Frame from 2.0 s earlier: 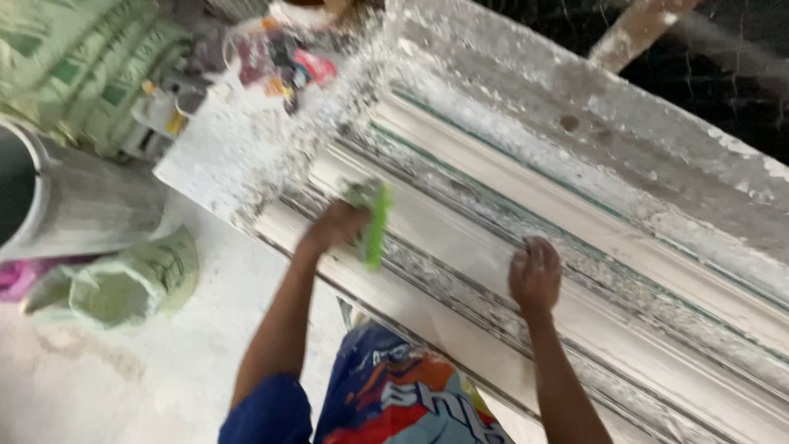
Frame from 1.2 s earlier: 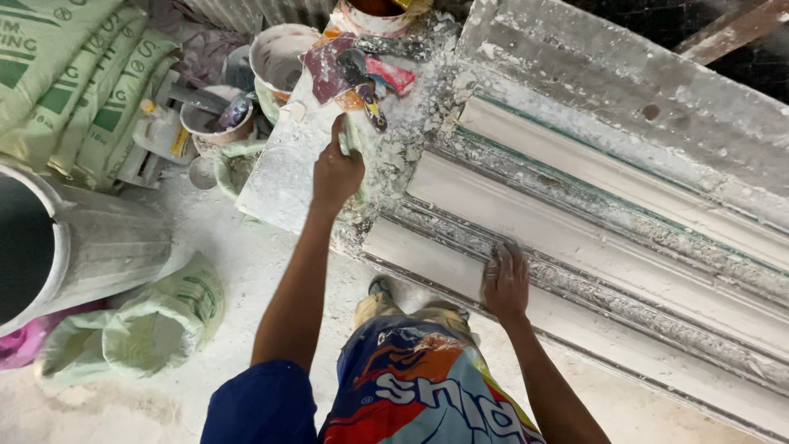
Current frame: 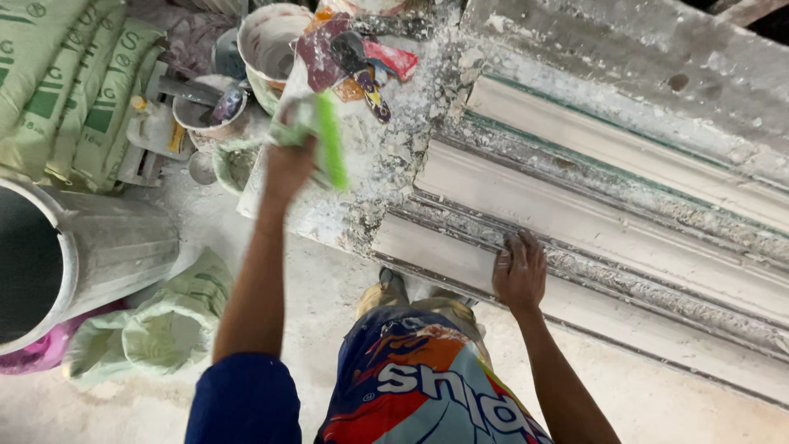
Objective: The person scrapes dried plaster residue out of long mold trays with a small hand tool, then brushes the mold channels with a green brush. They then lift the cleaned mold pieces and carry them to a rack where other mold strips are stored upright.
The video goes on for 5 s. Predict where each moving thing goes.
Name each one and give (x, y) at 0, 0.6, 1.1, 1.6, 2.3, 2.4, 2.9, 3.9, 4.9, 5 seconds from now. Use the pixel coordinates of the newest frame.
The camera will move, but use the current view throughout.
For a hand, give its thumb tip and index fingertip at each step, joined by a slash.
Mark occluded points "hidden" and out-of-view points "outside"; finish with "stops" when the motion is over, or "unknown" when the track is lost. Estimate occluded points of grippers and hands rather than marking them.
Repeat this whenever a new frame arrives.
green hand brush: (322, 141) (354, 228) (357, 232) (387, 215) (387, 191) (454, 218) (346, 177) (656, 341) (400, 247) (387, 256)
left hand: (319, 128)/(306, 92) (343, 213)/(353, 183) (339, 227)/(338, 193) (365, 194)/(366, 159) (401, 206)/(387, 178) (470, 234)/(461, 202) (358, 177)/(328, 154) (639, 318)/(629, 278) (411, 263)/(378, 230) (401, 262)/(369, 233)
right hand: (505, 252)/(511, 237) (506, 252)/(511, 239) (506, 251)/(510, 237) (507, 250)/(510, 237) (511, 258)/(514, 239) (516, 261)/(523, 243) (619, 343)/(615, 342) (655, 349)/(620, 345) (648, 360)/(635, 356) (656, 364)/(639, 364)

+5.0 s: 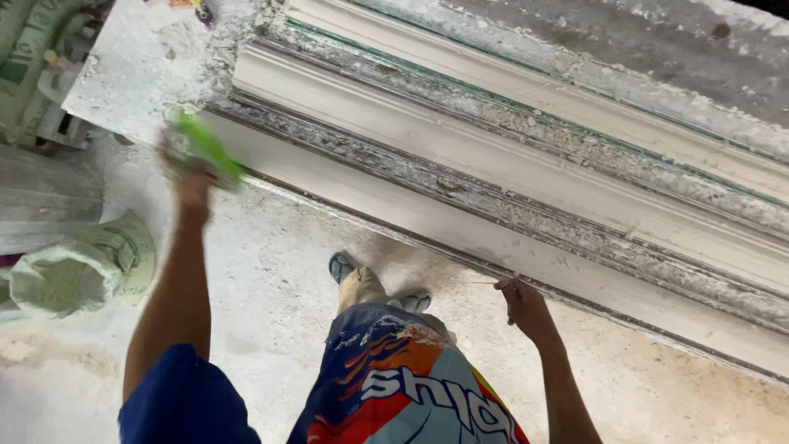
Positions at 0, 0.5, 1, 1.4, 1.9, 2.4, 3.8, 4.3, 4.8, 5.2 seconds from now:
green hand brush: (203, 150) (417, 231) (263, 99) (455, 165) (376, 94) (387, 67) (506, 89) (378, 14) (476, 37) (679, 146)
left hand: (221, 159)/(178, 122) (405, 240)/(407, 201) (279, 104)/(250, 63) (440, 169)/(442, 139) (394, 107)/(386, 80) (393, 99)/(385, 38) (500, 62)/(487, 31) (402, 6)/outside (470, 21)/(453, 4) (682, 111)/(668, 92)
right hand: (505, 283)/(497, 289) (492, 236)/(489, 235) (483, 214)/(490, 193) (518, 187)/(528, 167) (494, 178)/(506, 158) (532, 172)/(550, 149) (524, 170)/(530, 150) (519, 171)/(526, 152) (618, 196)/(629, 178) (683, 205)/(706, 188)

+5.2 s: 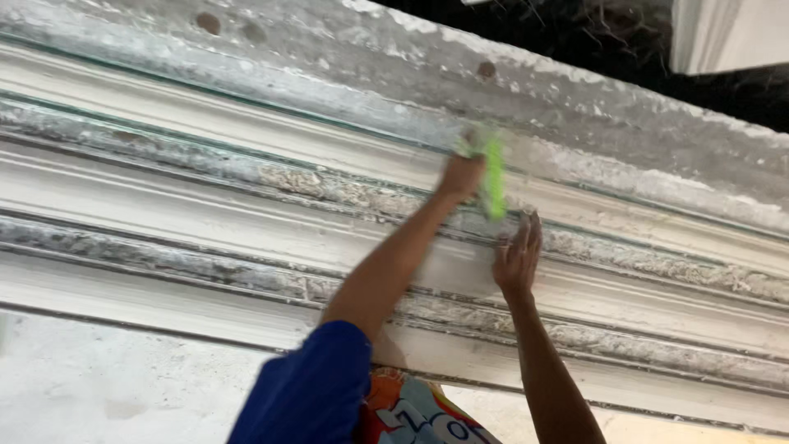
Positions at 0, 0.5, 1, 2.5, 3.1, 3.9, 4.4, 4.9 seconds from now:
green hand brush: (489, 175) (163, 116) (380, 149) (277, 258) (426, 302) (410, 318) (375, 348) (328, 368)
left hand: (485, 138)/(473, 116) (206, 100)/(158, 66) (358, 156)/(359, 136) (268, 267)/(253, 235) (413, 293)/(405, 249) (389, 325)/(379, 278) (371, 353)/(353, 327) (343, 380)/(305, 354)
right hand: (504, 232)/(524, 213) (485, 234)/(504, 214) (497, 232)/(514, 212) (456, 249)/(450, 249) (453, 309)/(462, 288) (530, 353)/(553, 336) (495, 377)/(470, 365) (559, 385)/(533, 374)

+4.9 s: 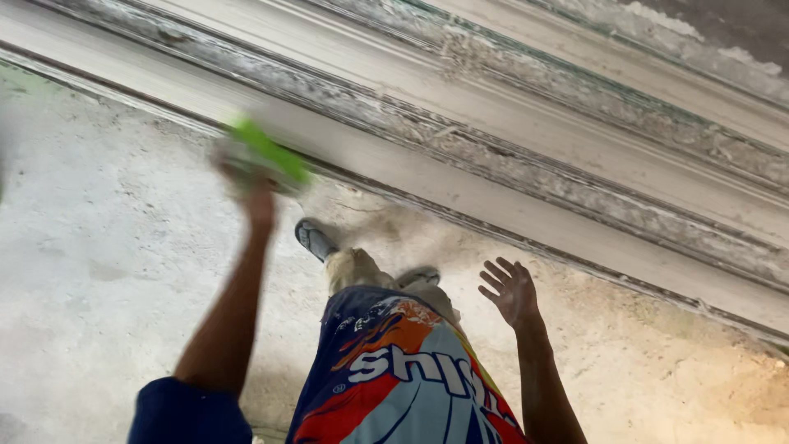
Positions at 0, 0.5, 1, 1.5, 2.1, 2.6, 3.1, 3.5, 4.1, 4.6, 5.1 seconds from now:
green hand brush: (264, 155) (387, 129) (488, 180) (507, 177) (419, 99) outside (468, 31) (496, 59) (453, 8) outside (588, 44)
left hand: (275, 164)/(243, 141) (370, 150)/(348, 107) (466, 174)/(462, 137) (498, 180)/(497, 147) (421, 103)/(398, 61) outside (450, 31)/outside (501, 53)/(487, 7) outside outside (565, 26)/outside
right hand: (517, 262)/(495, 259) (574, 278)/(560, 281) (550, 193)/(560, 177) (556, 191)/(572, 174) (568, 190)/(592, 173) (570, 196)/(593, 179) (565, 207)/(590, 189) (562, 203)/(586, 184) (694, 187)/(688, 185) (648, 139)/(666, 120) (654, 143)/(670, 123)

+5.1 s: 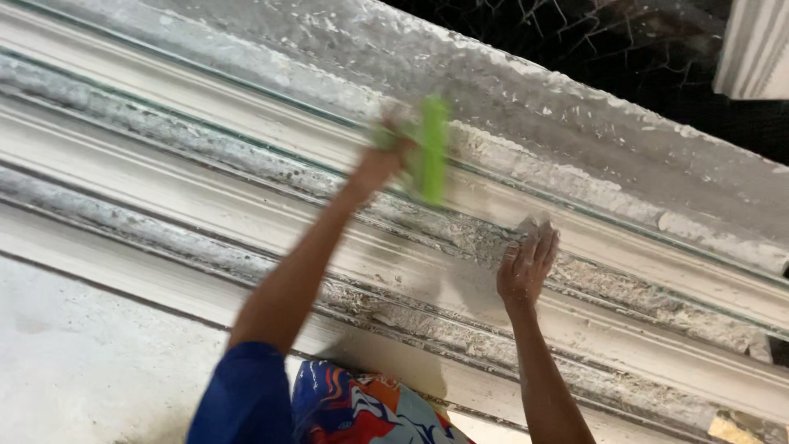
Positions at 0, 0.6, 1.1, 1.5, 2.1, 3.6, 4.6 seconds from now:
green hand brush: (427, 150) (500, 182) (394, 124) (504, 170) (518, 243) (391, 266) (178, 272)
left hand: (396, 136)/(393, 99) (475, 166)/(472, 123) (397, 124)/(365, 88) (486, 170)/(481, 125) (499, 243)/(502, 203) (373, 279)/(376, 252) (172, 273)/(157, 252)
right hand: (514, 242)/(532, 221) (519, 246)/(537, 225) (547, 258)/(572, 239) (553, 260)/(586, 245) (557, 252)/(574, 240) (515, 315)/(535, 297) (502, 416)/(485, 405)

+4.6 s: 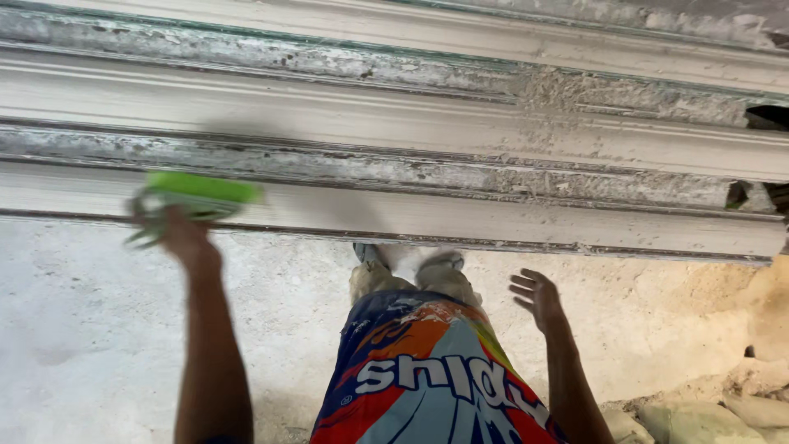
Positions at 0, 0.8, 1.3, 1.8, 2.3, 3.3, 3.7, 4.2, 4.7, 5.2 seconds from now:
green hand brush: (197, 197) (318, 230) (420, 227) (643, 268) (439, 241) (613, 217) (387, 158) (631, 176) (497, 147) (461, 108)
left hand: (193, 194)/(170, 183) (314, 238)/(278, 228) (424, 247)/(388, 218) (629, 275)/(638, 234) (446, 248)/(409, 228) (608, 203)/(601, 161) (396, 164)/(395, 127) (607, 192)/(638, 160) (498, 188)/(512, 147) (457, 104)/(456, 72)
right hand: (539, 267)/(520, 268) (572, 269)/(549, 263) (589, 263)/(567, 252) (639, 259)/(603, 255) (613, 271)/(586, 263) (627, 205)/(637, 185) (599, 203)/(621, 185) (610, 204)/(629, 191) (618, 194)/(635, 180) (619, 194)/(638, 176)

